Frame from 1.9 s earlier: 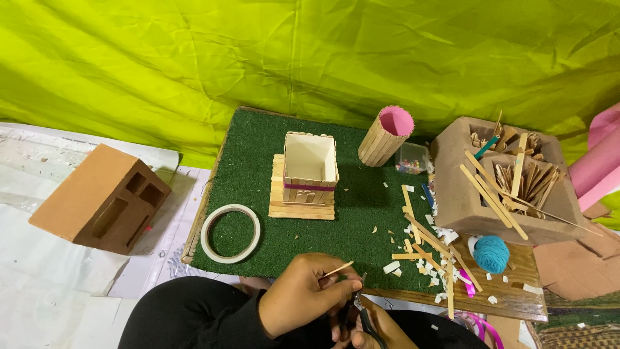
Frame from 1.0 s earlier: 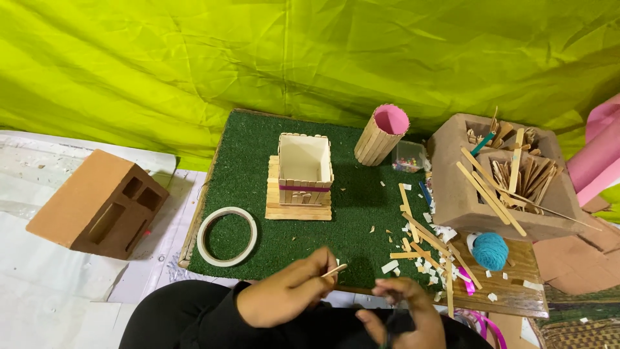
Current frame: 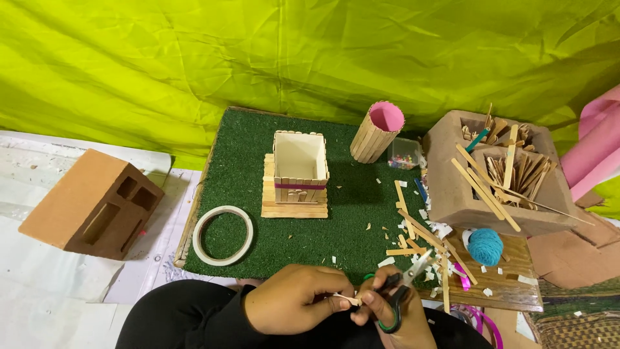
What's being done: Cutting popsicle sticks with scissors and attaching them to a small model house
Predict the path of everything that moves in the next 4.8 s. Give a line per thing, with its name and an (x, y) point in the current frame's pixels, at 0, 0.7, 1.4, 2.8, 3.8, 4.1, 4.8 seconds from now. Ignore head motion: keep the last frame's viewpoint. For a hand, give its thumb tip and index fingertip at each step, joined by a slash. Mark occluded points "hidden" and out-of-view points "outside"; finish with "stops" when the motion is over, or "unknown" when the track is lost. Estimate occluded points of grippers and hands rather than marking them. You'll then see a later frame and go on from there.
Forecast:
black and green scissors: (398, 289) (425, 281) (393, 251) (378, 251) (371, 255) (390, 250) (408, 210)
long popsicle stick: (341, 297) (346, 244) hidden (340, 239) stops
small popsicle stick piece: (355, 302) (375, 270) (350, 254) (339, 245) (338, 245) (335, 235) (339, 217)
left hand: (341, 306)/(342, 306) (343, 251)/(351, 241) (349, 267)/(363, 251) (334, 253)/(336, 246) (330, 252)/(334, 246) (324, 243)/(332, 226) (333, 225)/(334, 216)
right hand: (366, 298)/(375, 285) (381, 275)/(403, 263) (360, 259)/(372, 241) (349, 253)/(362, 236) (346, 255)/(357, 238) (350, 257)/(369, 207) (381, 209)/(380, 190)

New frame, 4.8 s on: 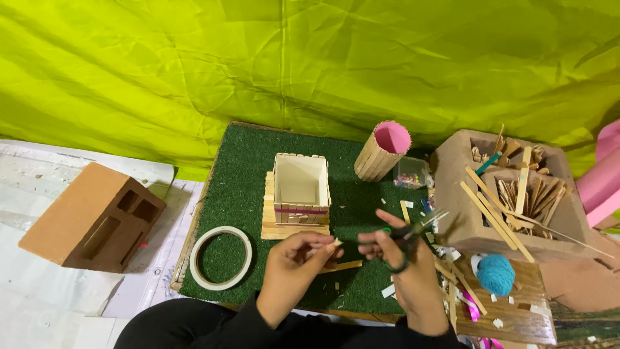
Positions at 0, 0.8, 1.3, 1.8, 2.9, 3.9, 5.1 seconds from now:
black and green scissors: (409, 236) (393, 237) (389, 242) (386, 228) (359, 247) (355, 257) (353, 262)
small popsicle stick piece: (336, 242) (338, 236) (346, 235) (354, 245) (351, 225) (348, 228) (346, 233)
left hand: (330, 251)/(331, 242) (332, 245)/(332, 236) (339, 243)/(342, 237) (346, 252)/(348, 246) (344, 233)/(342, 227) (341, 238)/(341, 229) (341, 242)/(337, 238)
right hand: (380, 236)/(380, 213) (363, 243)/(367, 238) (355, 267)/(368, 217) (374, 249)/(370, 216) (354, 269)/(346, 248) (344, 284)/(341, 259) (347, 287)/(344, 275)

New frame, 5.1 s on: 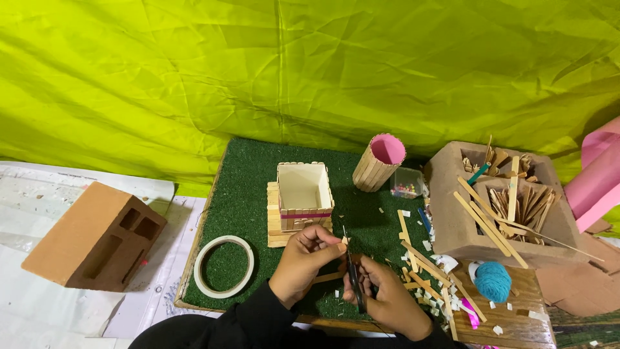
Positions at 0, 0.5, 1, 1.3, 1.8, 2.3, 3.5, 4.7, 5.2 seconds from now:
left hand: (340, 250)/(336, 246) (337, 248)/(334, 246) (342, 252)/(335, 247) (340, 249)/(336, 244) (337, 250)/(338, 246) (339, 254)/(341, 250) (347, 243)/(347, 243) (346, 245)/(341, 246) (349, 255)/(348, 253)
right hand: (346, 294)/(343, 282) (344, 295)/(343, 277) (341, 294)/(343, 280) (338, 292)/(343, 279) (344, 287)/(352, 269) (340, 299)/(341, 275) (343, 292)/(344, 266) (346, 289)/(353, 289) (348, 293)/(349, 276)

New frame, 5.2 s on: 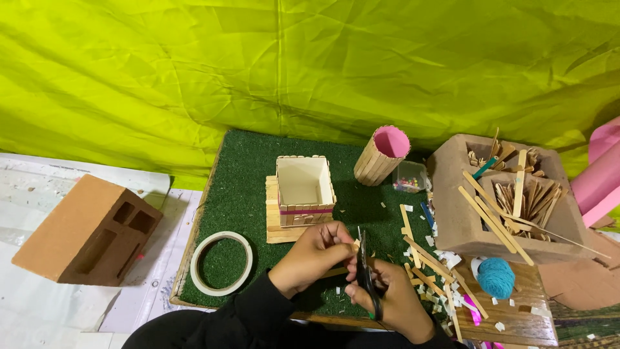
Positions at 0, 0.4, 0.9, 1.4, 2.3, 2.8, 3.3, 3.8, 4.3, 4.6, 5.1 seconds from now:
black and green scissors: (364, 269) (361, 271) (363, 265) (407, 256) (375, 255) (373, 256) (366, 266) (362, 263) stops
long popsicle stick: (330, 272) (330, 272) (330, 272) (330, 272) (330, 272) (330, 272) (330, 272) (330, 275) (328, 288) (331, 299) (329, 294)
small popsicle stick piece: (356, 245) (355, 243) (356, 239) (361, 246) (354, 238) (356, 237) (357, 239) (354, 237) (351, 235) stops
left hand: (351, 253)/(349, 252) (351, 251)/(345, 252) (353, 245)/(348, 245) (358, 257)/(350, 255) (349, 244)/(347, 245) (348, 244)/(347, 243) (350, 243)/(349, 244) (348, 243)/(347, 244) (346, 240)/(345, 244) stops
right hand: (349, 292)/(350, 275) (344, 294)/(346, 276) (344, 286)/(348, 277) (373, 261)/(384, 241) (349, 274)/(357, 245) (348, 275)/(360, 235) (346, 296)/(351, 256) (342, 290)/(347, 261) (338, 288)/(346, 268) stops

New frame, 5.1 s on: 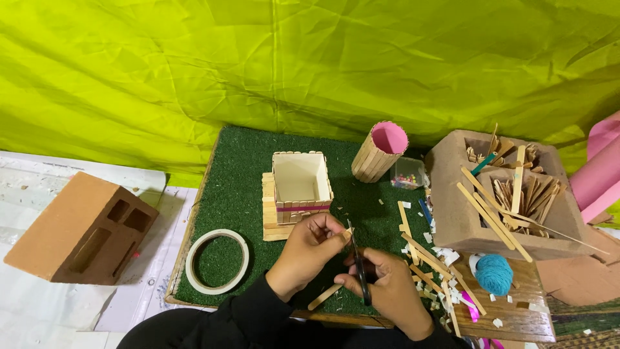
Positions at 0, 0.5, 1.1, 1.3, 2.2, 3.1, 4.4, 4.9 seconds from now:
black and green scissors: (357, 261) (360, 264) (383, 249) (395, 251) (377, 238) (359, 233) hidden hidden
small popsicle stick piece: (348, 233) (352, 238) (357, 238) (358, 242) (352, 245) (342, 245) (333, 217) (336, 216)
popsicle stick model house with ribbon: (301, 199) (301, 199) (301, 199) (301, 199) (301, 199) (301, 199) (321, 204) (324, 203)
left hand: (344, 239)/(342, 239) (348, 245)/(344, 246) (352, 244)/(351, 245) (351, 250)/(351, 246) (346, 254)/(351, 240) (337, 251)/(341, 243) (309, 211)/(294, 147) (311, 214)/(299, 148)
right hand: (339, 284)/(346, 268) (339, 297)/(346, 271) (360, 264)/(364, 251) (361, 263)/(384, 225) (380, 265)/(376, 258) (348, 255)/(346, 246) (337, 227)/(341, 217) (340, 225)/(347, 220)

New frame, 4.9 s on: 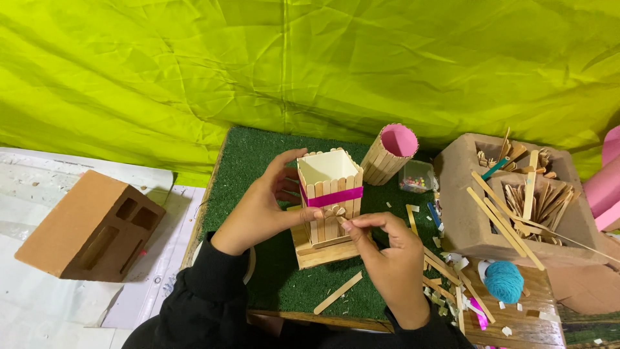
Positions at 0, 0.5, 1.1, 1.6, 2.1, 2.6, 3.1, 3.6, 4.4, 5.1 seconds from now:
black and green scissors: hidden hidden hidden (374, 241) (376, 244) (387, 226) (358, 248) stops
small popsicle stick piece: (342, 221) (345, 221) (353, 244) (347, 224) (344, 221) (346, 215) (355, 219) (353, 219) (347, 220) (347, 217)
popsicle stick model house with ribbon: (330, 207) (317, 184) (301, 175) stops
left hand: (317, 219)/(306, 151) (311, 210)/(292, 136) (336, 238)/(352, 220) (341, 231)/(339, 231) (337, 230)/(333, 221) (337, 222)/(328, 211) (345, 227)/(334, 216) (344, 227)/(332, 215) (339, 226)/(322, 212) (338, 223)/(321, 210)
right hand: (346, 231)/(353, 225) (355, 231)/(363, 229) (362, 250)/(373, 242) (373, 252)/(372, 234) (384, 267)/(385, 237) (383, 257)/(385, 221) (344, 277)/(341, 244) (347, 279)/(342, 232) (347, 271)/(348, 258) (342, 270)/(348, 261)

